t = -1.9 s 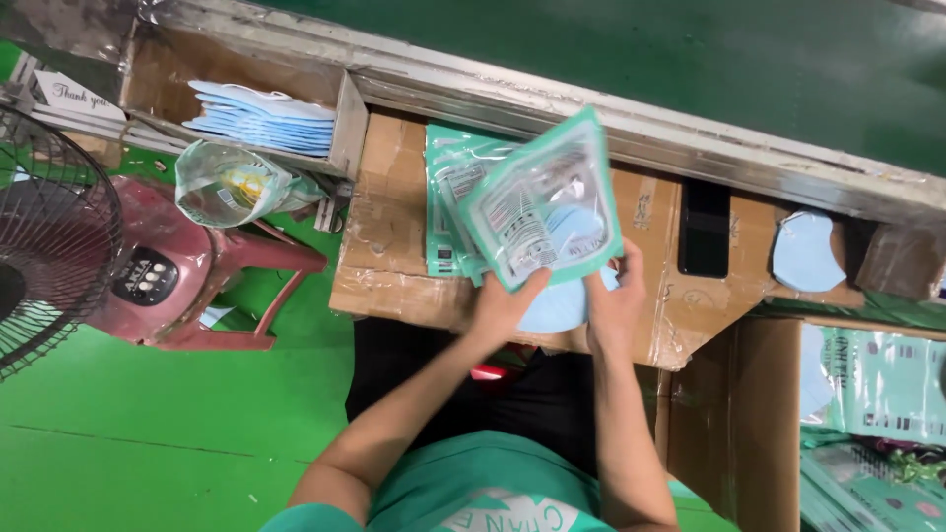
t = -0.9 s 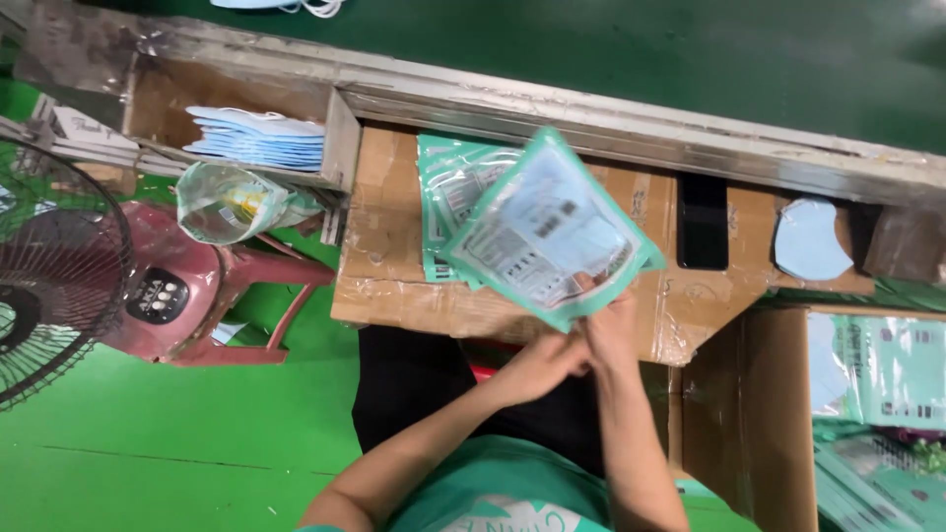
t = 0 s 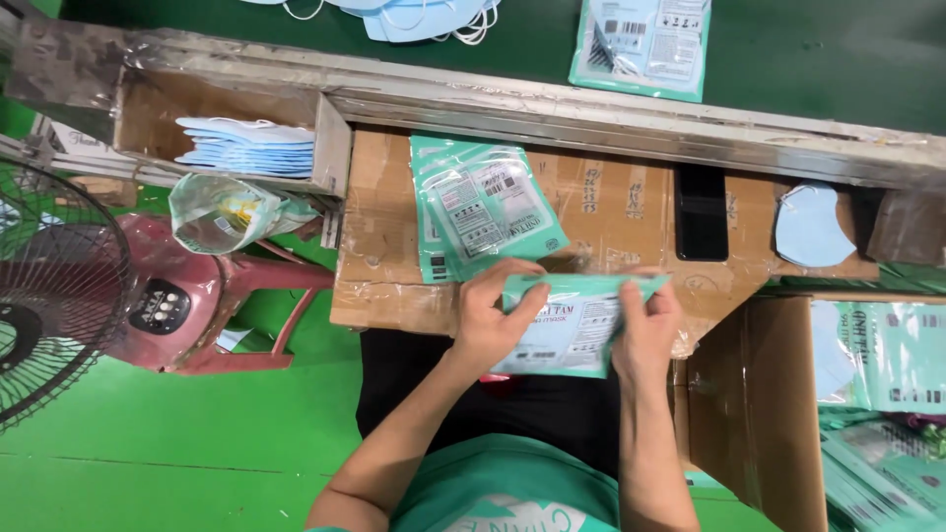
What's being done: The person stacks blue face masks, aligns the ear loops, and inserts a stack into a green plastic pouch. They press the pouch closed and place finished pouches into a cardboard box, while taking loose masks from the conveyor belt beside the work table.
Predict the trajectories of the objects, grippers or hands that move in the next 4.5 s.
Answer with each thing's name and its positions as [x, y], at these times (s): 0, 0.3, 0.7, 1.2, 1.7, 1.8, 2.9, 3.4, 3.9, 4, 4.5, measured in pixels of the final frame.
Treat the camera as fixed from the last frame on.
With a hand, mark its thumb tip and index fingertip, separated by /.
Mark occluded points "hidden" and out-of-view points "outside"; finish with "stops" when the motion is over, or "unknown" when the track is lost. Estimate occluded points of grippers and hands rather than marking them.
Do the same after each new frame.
green plastic pouch: [569, 324] [571, 308] [827, 165] hidden hidden hidden hidden hidden hidden hidden hidden
stack of blue face masks: [562, 332] [562, 323] [819, 163] hidden hidden hidden hidden hidden hidden hidden hidden
green plastic pouch: [491, 210] [491, 210] [491, 210] [491, 210] [491, 210] [491, 210] [491, 210] [562, 182] [519, 178] [554, 205] [695, 297]
stack of blue face masks: [421, 16] [421, 16] [421, 16] [541, 125] [588, 273] [591, 279] [523, 276] [563, 271] [559, 241] [578, 228] [615, 295]
left hand: [540, 286]/[535, 273] [553, 297]/[550, 286] [504, 80]/[464, 0] [555, 163]/[591, 124] [583, 321]/[570, 231] [589, 316]/[570, 229] [502, 257]/[500, 250] [526, 273]/[512, 258] [527, 252]/[518, 238] [544, 265]/[537, 247] [567, 287]/[577, 257]
right hand: [624, 285]/[624, 282] [594, 291]/[598, 279] [803, 226]/[793, 229] [668, 227]/[720, 182] [583, 305]/[647, 243] [580, 302]/[648, 242] [552, 258]/[549, 251] [587, 256]/[596, 239] [581, 276]/[569, 261] [581, 277]/[572, 270] [572, 300]/[586, 279]

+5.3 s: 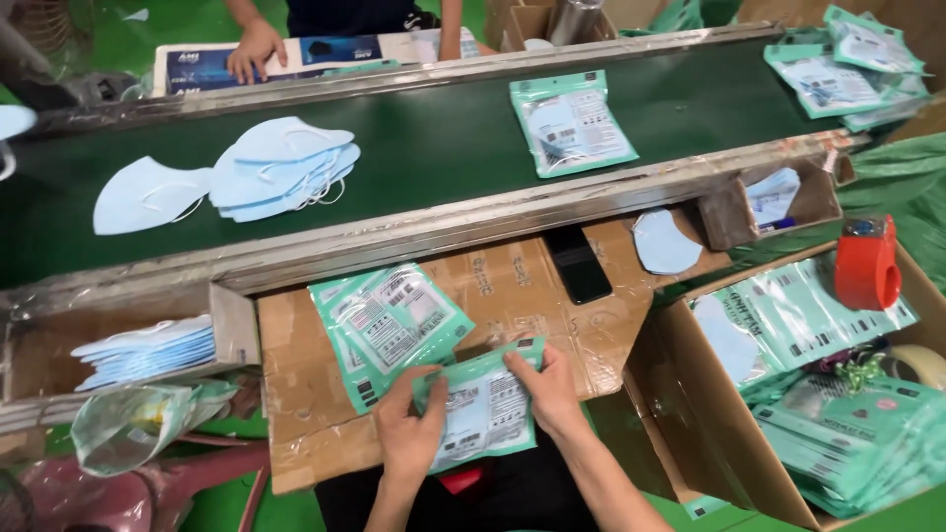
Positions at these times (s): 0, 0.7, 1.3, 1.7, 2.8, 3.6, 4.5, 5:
green plastic pouch: [399, 318] [399, 318] [387, 353] [381, 350] [377, 334] stops
left hand: [437, 377]/[430, 365] [301, 262]/[274, 235] [350, 405]/[318, 385] [375, 399]/[325, 376] [514, 379]/[494, 346] [513, 384]/[500, 352] [524, 385]/[511, 354] [364, 385]/[319, 367]
right hand: [506, 355]/[506, 356] [593, 299]/[585, 294] [442, 365]/[443, 342] [430, 369]/[430, 336] [474, 333]/[487, 300] [479, 335]/[489, 303] [489, 333]/[495, 307] [485, 327]/[499, 299]

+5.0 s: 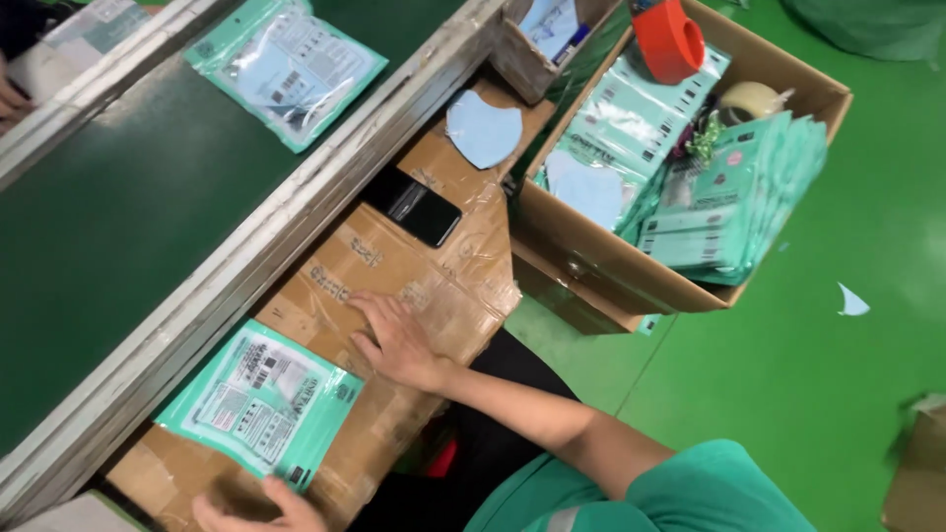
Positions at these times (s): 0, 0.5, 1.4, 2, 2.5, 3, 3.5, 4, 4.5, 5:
green plastic pouch: [263, 402] [263, 402] [263, 402] [263, 402] [263, 402] [263, 402] [263, 402] [263, 402] [244, 418] [286, 401]
stack of blue face masks: outside outside outside [351, 379] [384, 388] [388, 410] [284, 506] [277, 512] outside outside
single blue face mask: hidden hidden outside [32, 345] hidden hidden hidden hidden hidden hidden
left hand: [269, 478]/[202, 502] [217, 494]/[137, 499] [278, 392]/[272, 366] [63, 374]/[51, 381] unknown
right hand: [354, 341]/[350, 306] [344, 355]/[331, 326] [326, 367]/[302, 302] [398, 359]/[389, 330] [387, 385]/[367, 318] [391, 423]/[363, 342] [431, 368]/[420, 348] [347, 393]/[338, 378] [338, 422]/[340, 400] [350, 388]/[351, 348]

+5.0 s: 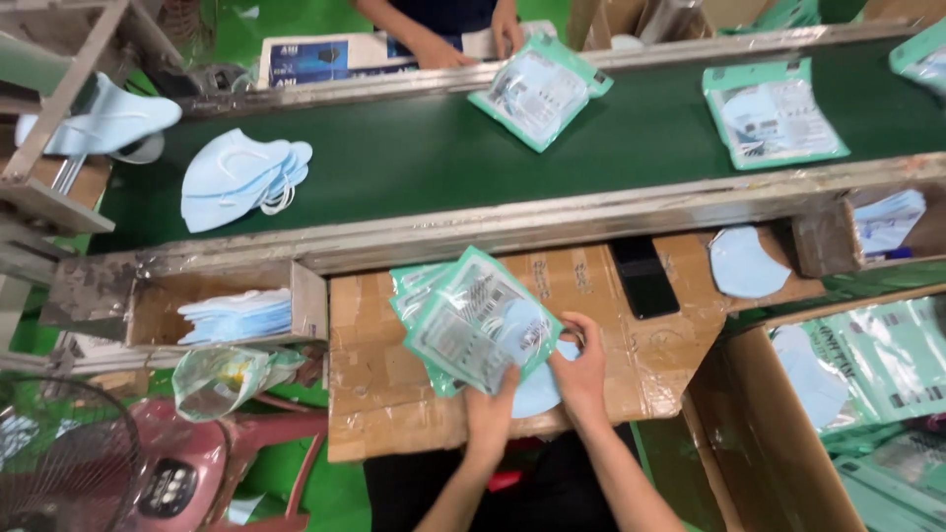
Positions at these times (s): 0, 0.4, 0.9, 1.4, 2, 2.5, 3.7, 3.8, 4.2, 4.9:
green plastic pouch: [482, 322] [490, 316] [543, 385] [541, 414] [531, 420] [530, 422] hidden hidden hidden hidden
stack of blue face masks: [532, 362] [513, 327] [527, 387] [530, 416] [528, 421] [516, 428] hidden hidden hidden hidden
green plastic pouch: [418, 300] [418, 300] [418, 300] [418, 300] [418, 300] [418, 300] [418, 300] [418, 300] [418, 300] [382, 321]
stack of blue face masks: [241, 179] [241, 179] [241, 179] [241, 179] [241, 179] [241, 179] [557, 330] [556, 326] [556, 357] [494, 376]
left hand: [511, 364]/[498, 346] [514, 368]/[514, 355] [515, 386]/[509, 356] [481, 387]/[478, 379] [499, 394]/[499, 384] [500, 409]/[494, 397] [539, 331]/[545, 299] [553, 358]/[539, 305] [573, 395]/[542, 325] [472, 359]/[471, 347]
right hand: [543, 345]/[563, 320] [535, 359]/[526, 357] [544, 390]/[548, 367] [586, 362]/[586, 358] [555, 381]/[557, 380] [538, 413]/[536, 401] [581, 337]/[586, 303] [585, 352]/[587, 329] [558, 386]/[600, 326] [519, 360]/[518, 345]

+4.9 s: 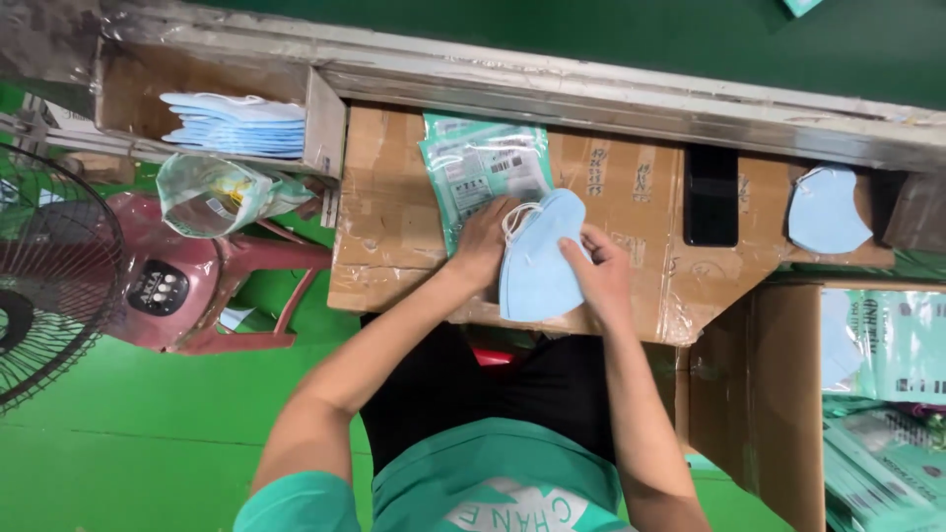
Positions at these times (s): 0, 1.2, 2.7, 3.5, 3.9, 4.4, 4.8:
green plastic pouch: [488, 177] [523, 182] [589, 303] [567, 317] [567, 322] [597, 310] hidden
stack of blue face masks: [541, 259] [586, 240] [601, 313] [585, 327] [580, 335] [617, 325] hidden
left hand: [515, 232]/[518, 217] [551, 254]/[545, 240] [561, 271]/[562, 264] [566, 305]/[571, 294] [555, 295]/[558, 284] [528, 256]/[532, 237] [523, 263]/[533, 254]
right hand: [563, 245]/[566, 228] [596, 273]/[592, 257] [645, 274]/[643, 270] [588, 314]/[597, 303] [590, 311]/[596, 301] [673, 270]/[667, 263] [879, 196]/[862, 183]

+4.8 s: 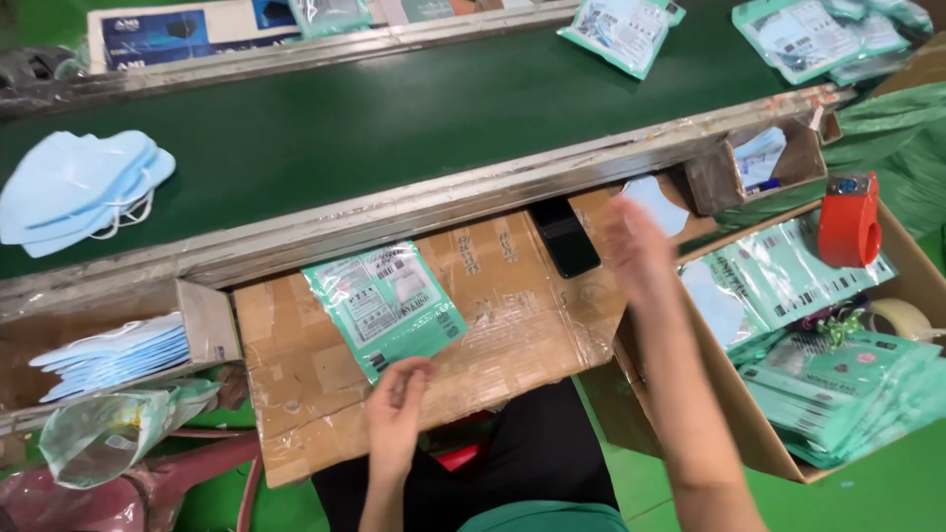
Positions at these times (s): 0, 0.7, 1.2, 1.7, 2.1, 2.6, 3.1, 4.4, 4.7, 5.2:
stack of blue face masks: [84, 189] [84, 189] [84, 189] [191, 163] [324, 199] [510, 308] [467, 317] [508, 338] [518, 335] [501, 319]
pile of green plastic pouches: [384, 309] [384, 309] [373, 326] [362, 321] stops
left hand: [420, 376]/[426, 364] [359, 383]/[321, 360] [323, 359]/[286, 331] [251, 168]/[230, 138] [373, 238]/[379, 211] [477, 351]/[444, 269] [437, 334]/[427, 308] [500, 363]/[474, 308] [507, 360]/[474, 303] [384, 364]/[386, 349]
right hand: [631, 209]/[619, 205] [453, 318]/[450, 293] [445, 340]/[449, 302] [460, 324]/[453, 307] [498, 286]/[521, 236] [513, 319]/[517, 287] [494, 336]/[495, 288] [507, 365]/[528, 286] [502, 359]/[512, 321] [527, 313]/[520, 295]

